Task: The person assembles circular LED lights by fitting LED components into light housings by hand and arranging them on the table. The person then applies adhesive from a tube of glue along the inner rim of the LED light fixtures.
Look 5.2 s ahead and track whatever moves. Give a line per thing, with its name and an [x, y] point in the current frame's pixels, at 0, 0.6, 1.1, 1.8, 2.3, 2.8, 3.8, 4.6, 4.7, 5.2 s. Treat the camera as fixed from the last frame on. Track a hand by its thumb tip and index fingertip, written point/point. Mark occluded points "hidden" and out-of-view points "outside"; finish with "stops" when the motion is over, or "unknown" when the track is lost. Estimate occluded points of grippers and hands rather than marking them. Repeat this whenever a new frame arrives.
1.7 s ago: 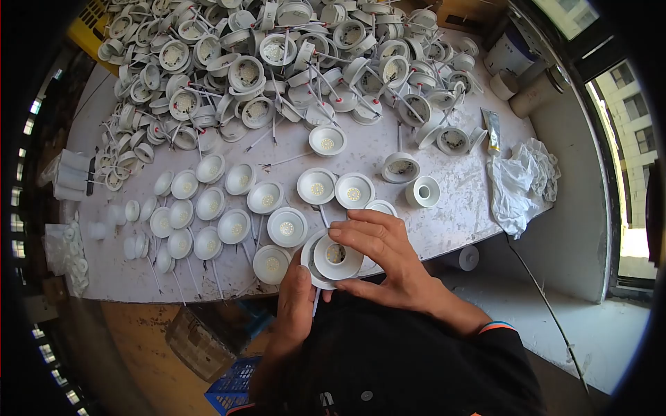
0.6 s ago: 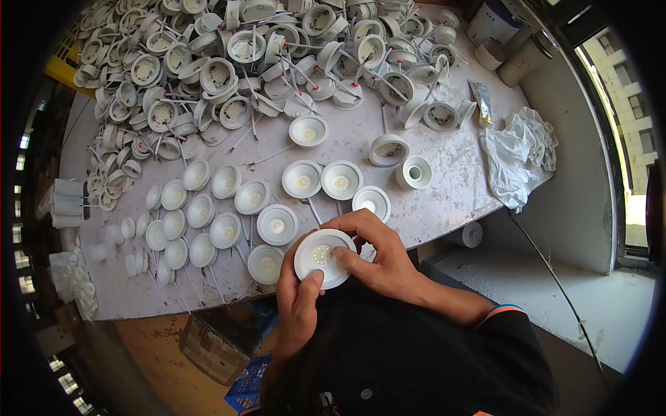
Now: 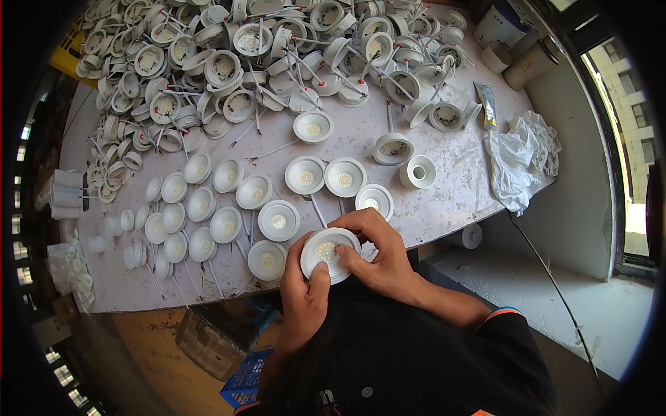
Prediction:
white round LED housing with wire: [330, 256] [330, 246] [305, 226] [251, 131] [258, 140] stops
white round LED housing with wire: [392, 150] [392, 150] [392, 150] [392, 150] [392, 150] [392, 150] [400, 125] [322, 283] [317, 271] [318, 254]
white plastic reflector cone: [330, 255] [330, 246] [305, 226] [251, 131] [258, 140] stops
left hand: [320, 266]/[315, 235] [321, 254]/[322, 231] [288, 227]/[291, 209] [183, 236]/[163, 213] [217, 263]/[207, 243] [230, 255]/[222, 234] [267, 261]/[261, 235] [337, 330]/[287, 258] [328, 313]/[290, 251] [309, 277]/[308, 235]
right hand: [343, 250]/[336, 226] [338, 245]/[335, 213] [328, 258]/[272, 221] [242, 156]/[234, 113] [253, 164]/[251, 128] [263, 162]/[260, 122] [418, 124]/[419, 113] [328, 263]/[326, 246] [328, 253]/[325, 237] [330, 245]/[328, 228]

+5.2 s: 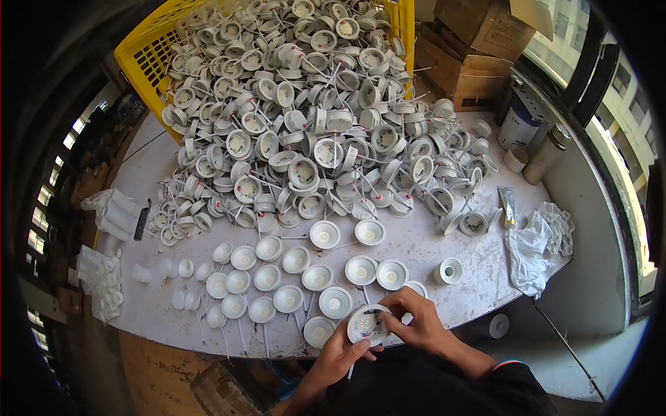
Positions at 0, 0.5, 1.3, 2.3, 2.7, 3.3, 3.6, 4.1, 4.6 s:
white plastic reflector cone: hidden [455, 267] [456, 270] [381, 324] [378, 325] [382, 329] [381, 329] [379, 329] [374, 328]
left hand: [364, 338]/[364, 312] [338, 325]/[362, 318] [348, 326]/[369, 321] [349, 328]/[371, 320] [346, 328]/[370, 320] [365, 334]/[368, 311] [371, 337]/[367, 309] [375, 339]/[365, 308] [366, 334]/[362, 305]
right hand: [382, 317]/[382, 305] [446, 283]/[452, 264] [450, 284]/[461, 253] [383, 347]/[376, 311] [387, 343]/[385, 306] [392, 324]/[385, 306] [390, 326]/[383, 306] [384, 325]/[378, 307] [384, 323]/[375, 306]

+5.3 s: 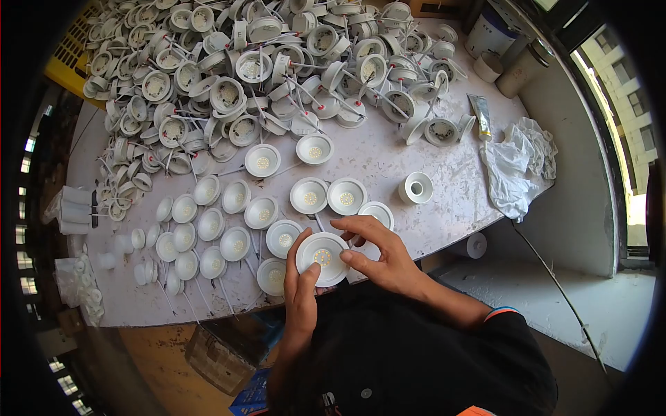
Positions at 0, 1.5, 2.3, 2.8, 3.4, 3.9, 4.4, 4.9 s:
white round LED housing with wire: [324, 259] [341, 232] [376, 134] [362, 147] stops
white round LED housing with wire: [414, 130] [414, 130] [414, 130] [414, 130] [414, 130] [414, 130] [422, 121] [403, 179]
white plastic reflector cone: [324, 259] [341, 232] [376, 134] [362, 147] stops
left hand: [314, 270]/[307, 234] [335, 252]/[332, 249] [310, 203]/[303, 189] [304, 209]/[301, 196] [311, 216]/[308, 200] [333, 222]/[331, 206] [330, 225]/[330, 210] [412, 297]/[375, 238]
right hand: [344, 257]/[336, 224] [354, 258]/[335, 202] [371, 155]/[382, 119] [357, 169]/[373, 136] [428, 137]/[435, 120] [426, 184]/[437, 145] [435, 121]/[434, 112] [407, 288]/[395, 288]

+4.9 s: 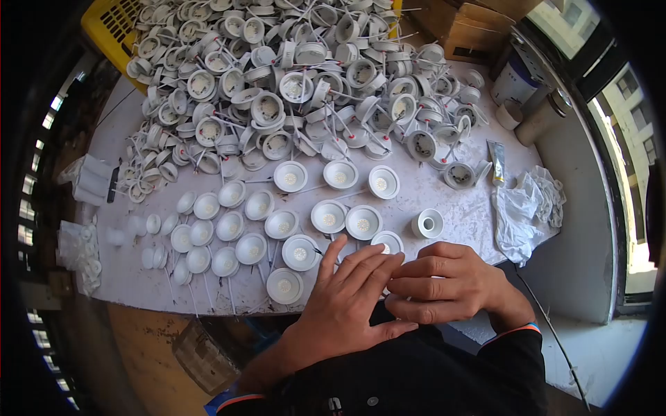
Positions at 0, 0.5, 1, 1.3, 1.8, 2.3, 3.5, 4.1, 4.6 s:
white round LED housing with wire: [417, 212] [374, 285] [340, 280] [352, 280] [354, 280] [354, 273] [352, 285] stops
white plastic reflector cone: [429, 224] [429, 224] [428, 223] [427, 224] [430, 224] [379, 271] [351, 284] stops
left hand: [413, 313]/[388, 257] [367, 303]/[359, 279] [331, 275]/[346, 263] [336, 276]/[353, 268] [339, 273]/[352, 264] [334, 275]/[350, 261] [339, 289]/[340, 258] [342, 291]/[338, 254] [344, 294]/[340, 255]
right hand: [409, 304]/[400, 301] [376, 283]/[362, 264] [424, 237]/[426, 219] [428, 242]/[433, 208] [432, 239]/[440, 207] [387, 294]/[386, 250] [369, 282]/[364, 260] [361, 281]/[356, 258] [361, 278]/[355, 261]

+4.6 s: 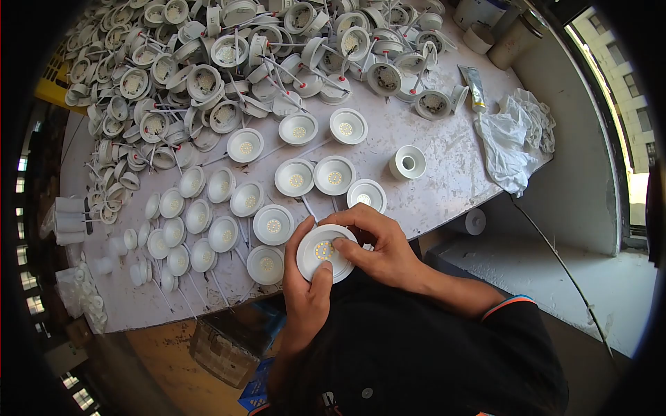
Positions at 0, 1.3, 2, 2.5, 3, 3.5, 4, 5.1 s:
white round LED housing with wire: [327, 254] [358, 224] [436, 124] stops
white round LED housing with wire: [432, 105] [432, 105] [432, 105] [432, 105] [434, 104] [452, 85] [383, 257] [323, 258]
white plastic reflector cone: [327, 254] [358, 224] [436, 124] stops
left hand: [323, 267]/[308, 222] [355, 247]/[339, 212] [354, 250]/[345, 221] [351, 251]/[344, 222] [353, 251]/[347, 225] [345, 252]/[342, 225] [380, 275]/[359, 213] [285, 254]/[325, 236]
right hand: [339, 244]/[327, 224] [372, 259]/[332, 207] [423, 134]/[444, 107] [419, 143]/[440, 113] [448, 104]/[453, 91] [469, 79]/[471, 72] [411, 250]/[397, 244] [410, 182]/[405, 142]

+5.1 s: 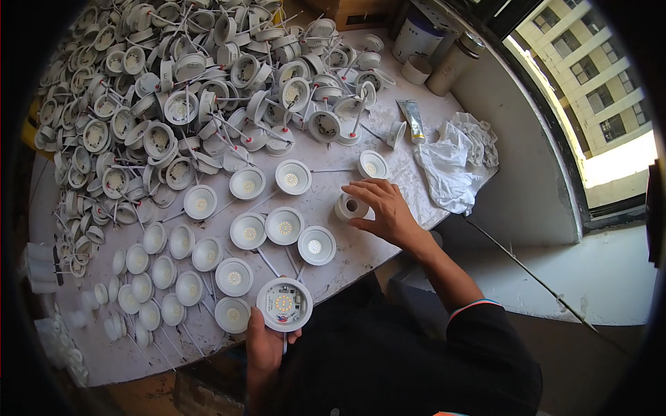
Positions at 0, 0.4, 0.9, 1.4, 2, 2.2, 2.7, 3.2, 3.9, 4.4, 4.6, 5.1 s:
white round LED housing with wire: [284, 304] [287, 301] [283, 293] [286, 295] [292, 296] [290, 298] [289, 295] [289, 293] [272, 272] [278, 281] stops
white plastic reflector cone: [353, 205] [355, 202] [299, 288] [287, 294] [291, 297] [290, 298] [288, 295] [288, 293] [272, 272] [277, 281] stops
left hand: [248, 305]/[282, 284] [252, 300]/[285, 284] [253, 302]/[276, 281] [252, 305]/[268, 279] [273, 311]/[279, 282] [272, 310]/[275, 279] [282, 309]/[265, 273] [284, 306]/[266, 271] [269, 282]/[258, 254] [277, 298]/[264, 263] [276, 301]/[262, 263] [275, 300]/[267, 266]
right hand: [355, 224]/[346, 187] [357, 221]/[355, 186] [313, 312]/[283, 273] [304, 325]/[270, 290] [300, 289]/[287, 269] [296, 292]/[284, 274] [293, 287]/[283, 270] [294, 286]/[285, 268] [281, 269]/[271, 248] [287, 274]/[274, 257] stops

